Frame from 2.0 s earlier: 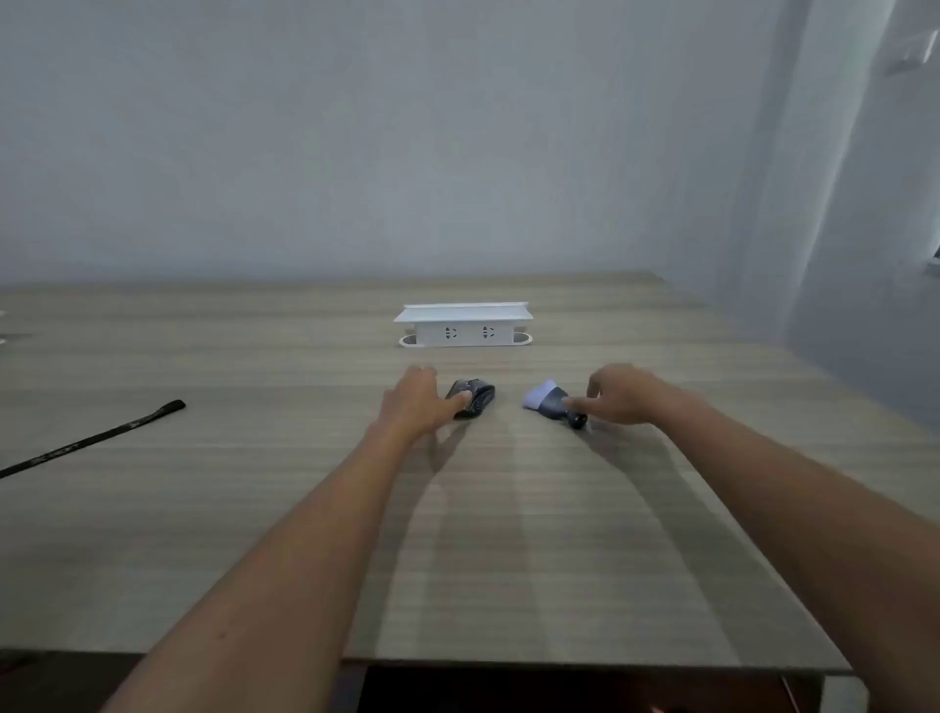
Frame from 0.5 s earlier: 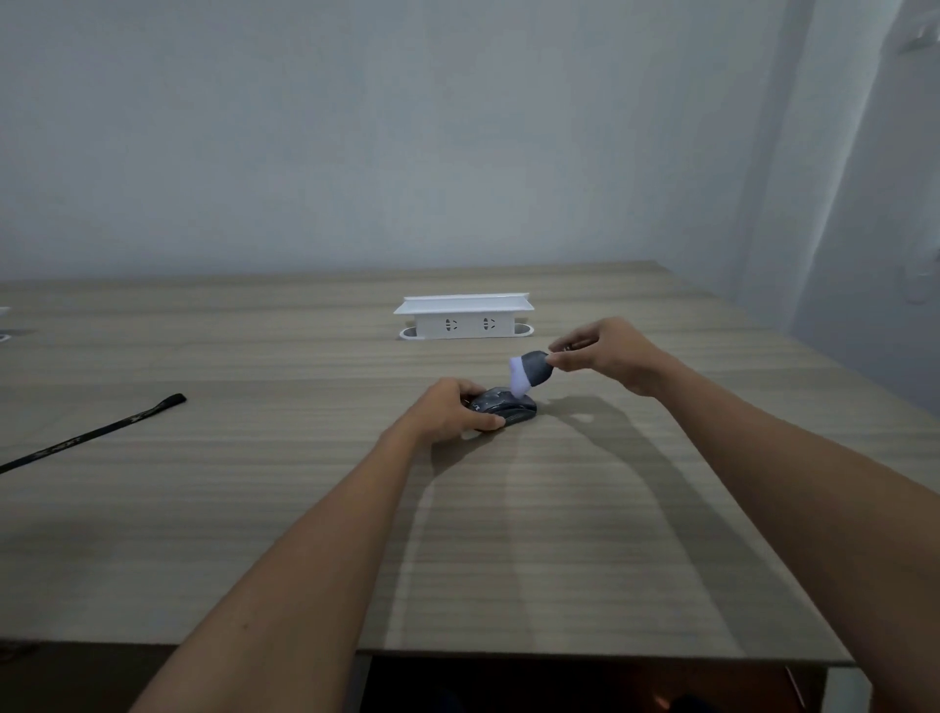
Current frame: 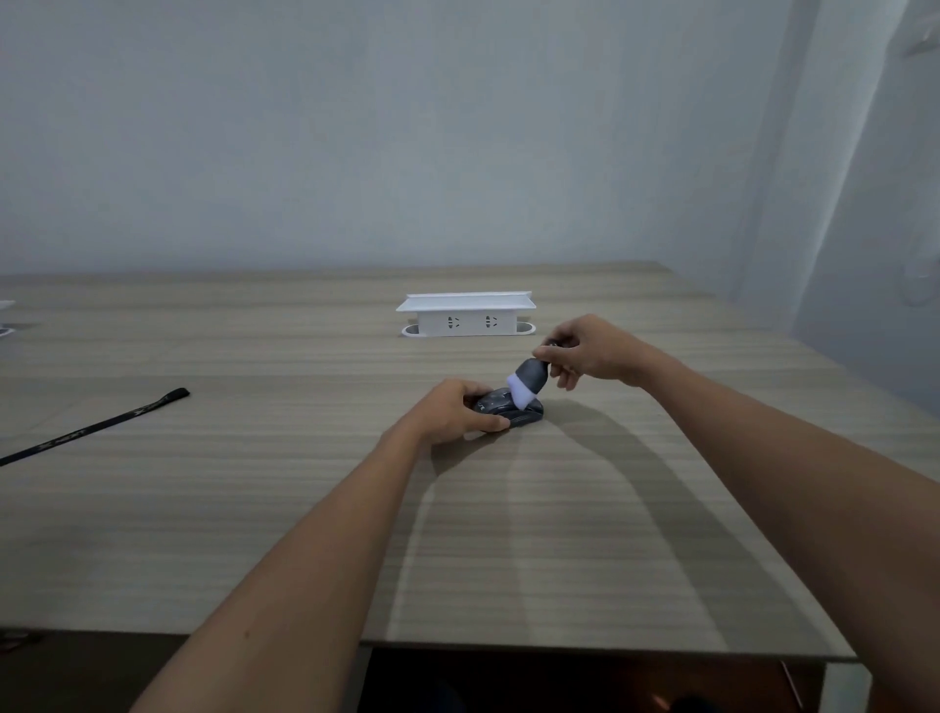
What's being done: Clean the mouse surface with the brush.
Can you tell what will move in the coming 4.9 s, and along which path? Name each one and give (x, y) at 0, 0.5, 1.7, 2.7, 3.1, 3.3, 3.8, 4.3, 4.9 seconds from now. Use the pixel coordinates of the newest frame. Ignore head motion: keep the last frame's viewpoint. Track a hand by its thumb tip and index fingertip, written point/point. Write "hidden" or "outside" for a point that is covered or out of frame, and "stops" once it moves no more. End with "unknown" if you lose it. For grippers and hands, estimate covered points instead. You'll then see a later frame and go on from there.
right hand: (539, 351)/(545, 362) (515, 347)/(524, 359) (532, 355)/(545, 363) (518, 345)/(526, 353) (539, 341)/(547, 343) (531, 340)/(541, 352) (536, 332)/(566, 350) (541, 356)/(554, 370) (539, 356)/(549, 373)

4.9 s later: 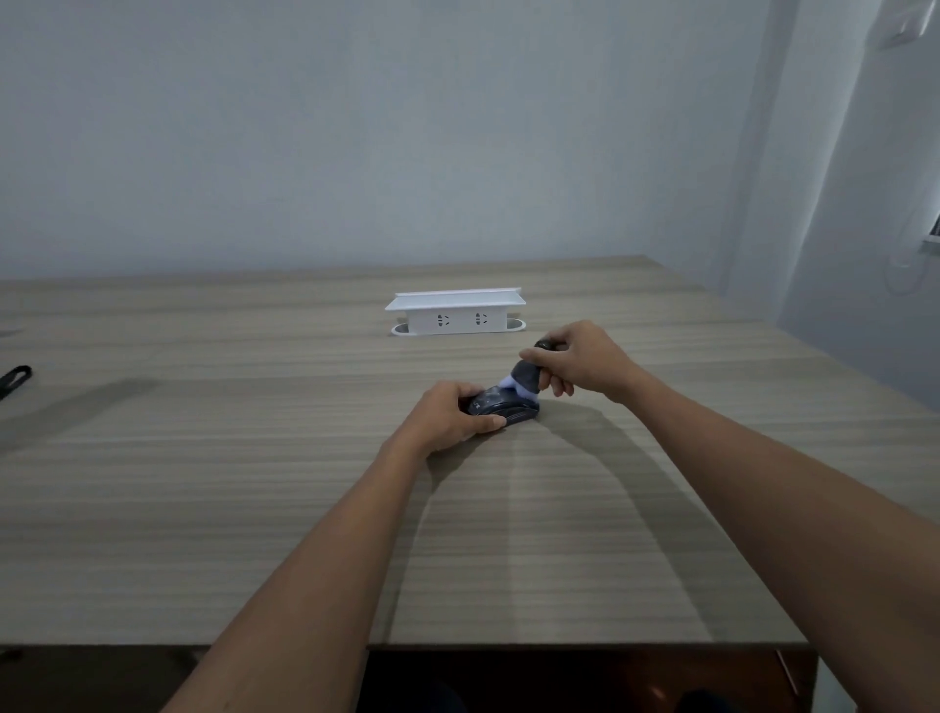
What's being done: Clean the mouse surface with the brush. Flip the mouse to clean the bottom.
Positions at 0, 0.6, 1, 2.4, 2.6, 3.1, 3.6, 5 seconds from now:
black-handled brush with white bristles: (527, 373) (544, 376) (549, 378) (556, 399) (560, 395) (550, 396) (545, 406) (552, 386)
left hand: (504, 421)/(499, 404) (504, 421)/(500, 399) (504, 418)/(502, 399) (514, 406)/(508, 407) (515, 405)/(508, 408) (512, 399)/(504, 403) (510, 399)/(505, 401) (512, 391)/(505, 393)
right hand: (529, 351)/(540, 368) (536, 354)/(546, 370) (543, 356)/(555, 375) (567, 391)/(563, 412) (571, 388)/(568, 407) (565, 399)/(565, 401) (561, 408)/(560, 407) (562, 382)/(562, 394)

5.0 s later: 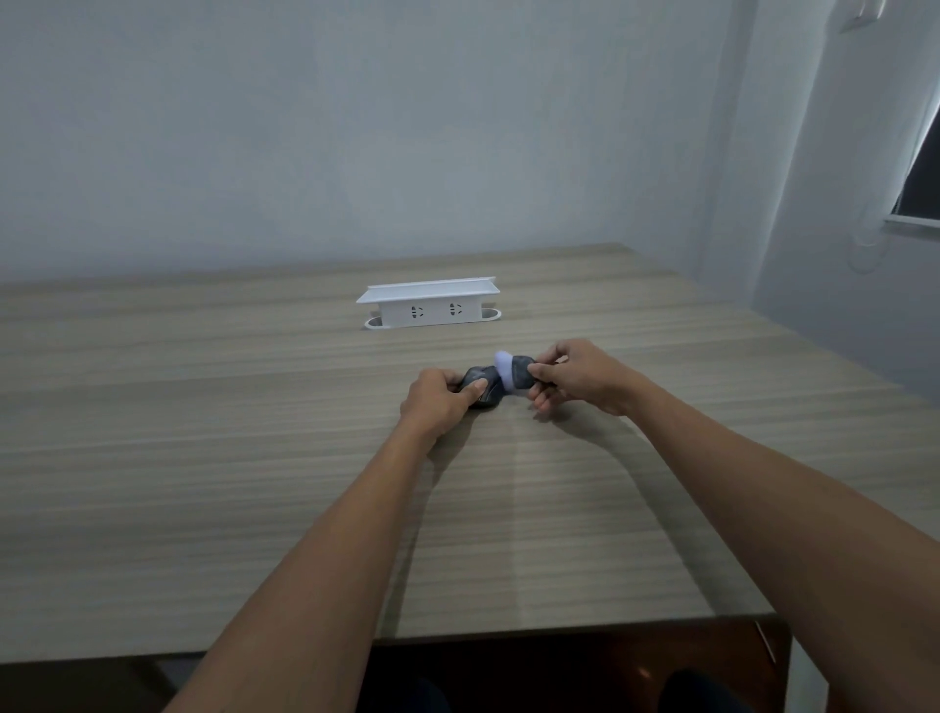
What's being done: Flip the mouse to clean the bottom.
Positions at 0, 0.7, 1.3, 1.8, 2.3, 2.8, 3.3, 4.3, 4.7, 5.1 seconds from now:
black computer mouse: (482, 387) (480, 388) (482, 387) (488, 387) (511, 393) (508, 393) stops
black-handled brush with white bristles: (524, 372) (520, 373) (525, 369) (531, 365) (543, 355) (554, 366) (546, 355) (550, 385) stops
left hand: (485, 379)/(479, 381) (488, 380)/(480, 385) (487, 380)/(480, 386) (483, 383)/(480, 383) (513, 409)/(504, 388) (487, 402)/(477, 369) (484, 374)/(466, 371) (497, 377)/(494, 373) stops
right hand: (534, 367)/(534, 379) (529, 370)/(527, 386) (537, 364)/(537, 373) (542, 355)/(543, 364) (551, 341)/(554, 353) (560, 350)/(568, 365) (553, 338)/(561, 356) (560, 377)/(563, 381) (558, 376)/(557, 377) (555, 380)/(552, 379)

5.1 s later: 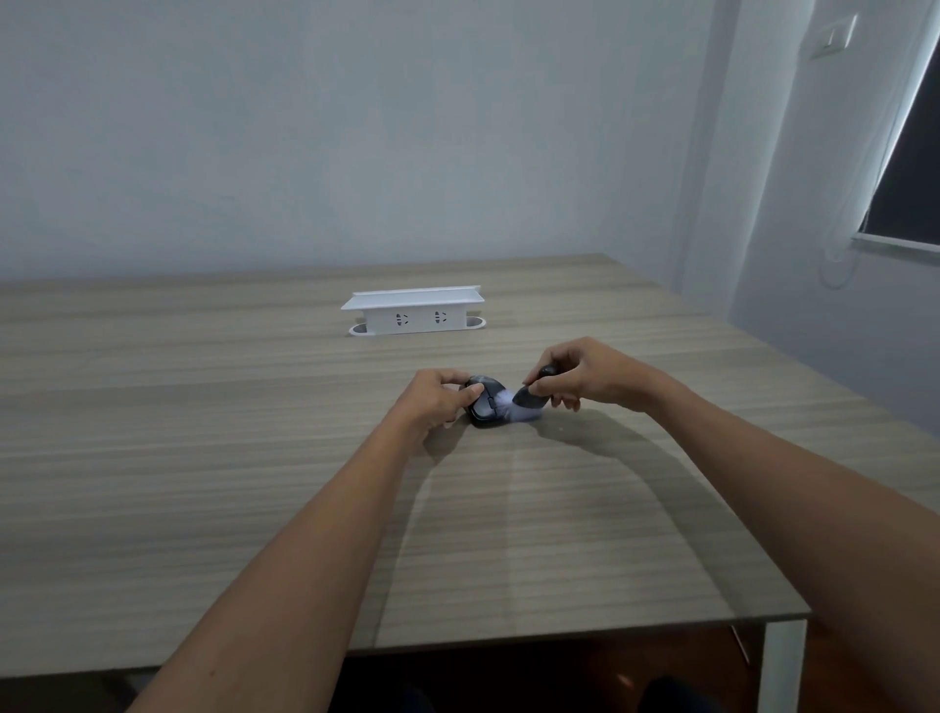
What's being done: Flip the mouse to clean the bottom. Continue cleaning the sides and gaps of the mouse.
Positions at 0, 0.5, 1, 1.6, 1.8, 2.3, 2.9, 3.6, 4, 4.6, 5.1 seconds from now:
black-handled brush with white bristles: (530, 395) (538, 383) (547, 394) (536, 389) (521, 408) (522, 401) (536, 391) (541, 381) (526, 356) (512, 361) (515, 365)
left hand: (480, 386)/(475, 382) (477, 387)/(474, 380) (486, 396)/(482, 387) (483, 396)/(485, 390) (481, 396)/(485, 389) (481, 395)/(485, 390) (480, 392)/(481, 388) (481, 393)/(482, 387) (507, 412)/(482, 401) (502, 419)/(487, 405) (505, 419)/(487, 404)
right hand: (536, 390)/(534, 389) (546, 373)/(551, 379) (560, 384)/(564, 392) (552, 389)/(555, 385) (539, 405)/(539, 402) (541, 406)/(544, 399) (558, 401)/(553, 392) (560, 388)/(557, 379) (535, 344)/(538, 355) (514, 349)/(537, 359) (515, 362)/(525, 372)

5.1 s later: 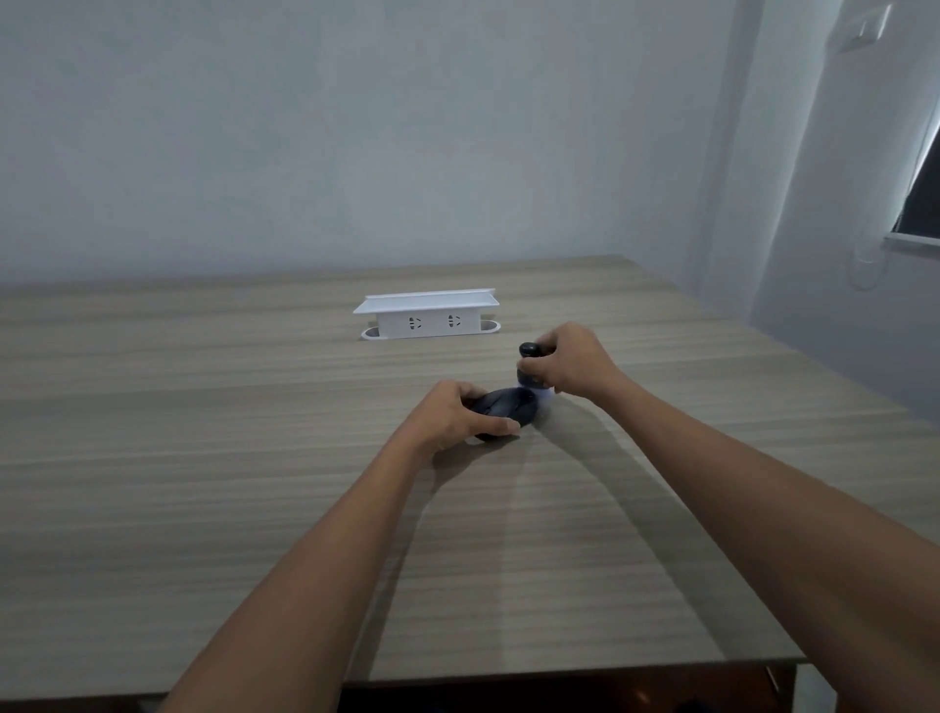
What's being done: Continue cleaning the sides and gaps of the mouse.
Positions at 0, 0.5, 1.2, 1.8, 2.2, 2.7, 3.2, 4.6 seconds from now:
black-handled brush with white bristles: (532, 373) (524, 370) (532, 372) (507, 369) (504, 370) (477, 389) (504, 374) (537, 393)
left hand: (522, 431)/(502, 413) (517, 428)/(506, 412) (517, 429)/(503, 411) (522, 431)/(506, 411) (518, 430)/(481, 388) (515, 427)/(496, 397) (513, 432)/(488, 402) (497, 419)/(495, 397)
right hand: (532, 370)/(543, 380) (526, 359)/(532, 371) (537, 360)/(542, 372) (502, 359)/(518, 369) (496, 360)/(513, 367) (463, 383)/(493, 384) (503, 362)/(526, 371) (556, 386)/(556, 386)

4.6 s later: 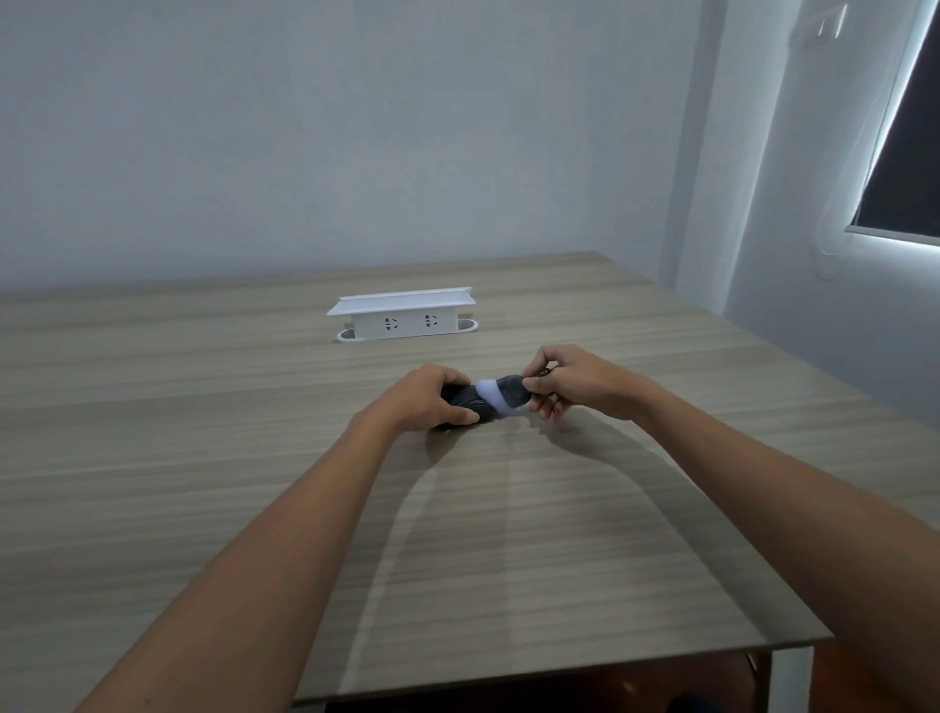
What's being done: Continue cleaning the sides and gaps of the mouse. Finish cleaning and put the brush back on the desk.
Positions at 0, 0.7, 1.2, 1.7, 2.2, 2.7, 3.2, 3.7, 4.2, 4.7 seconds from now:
black computer mouse: (466, 404) (467, 404) (466, 405) (465, 404) (466, 406) (466, 405) (462, 406) (469, 412) (482, 415) (483, 416)
black-handled brush with white bristles: (514, 391) (511, 389) (508, 385) (509, 394) (516, 388) (513, 379) (499, 368) (503, 372) (498, 375) (519, 378)
left hand: (474, 419)/(472, 396) (474, 419)/(474, 394) (475, 418)/(475, 395) (473, 422)/(473, 391) (474, 420)/(474, 389) (476, 416)/(470, 392) (460, 410)/(453, 408) (468, 382)/(450, 401) (453, 423)/(466, 385) (470, 435)/(477, 384)
right hand: (533, 383)/(532, 383) (526, 385)/(529, 381) (521, 372)/(522, 375) (519, 378)/(519, 384) (526, 374)/(527, 381) (523, 363)/(524, 372) (509, 356)/(509, 368) (515, 360)/(514, 371) (512, 367)/(510, 372) (530, 363)/(531, 375)

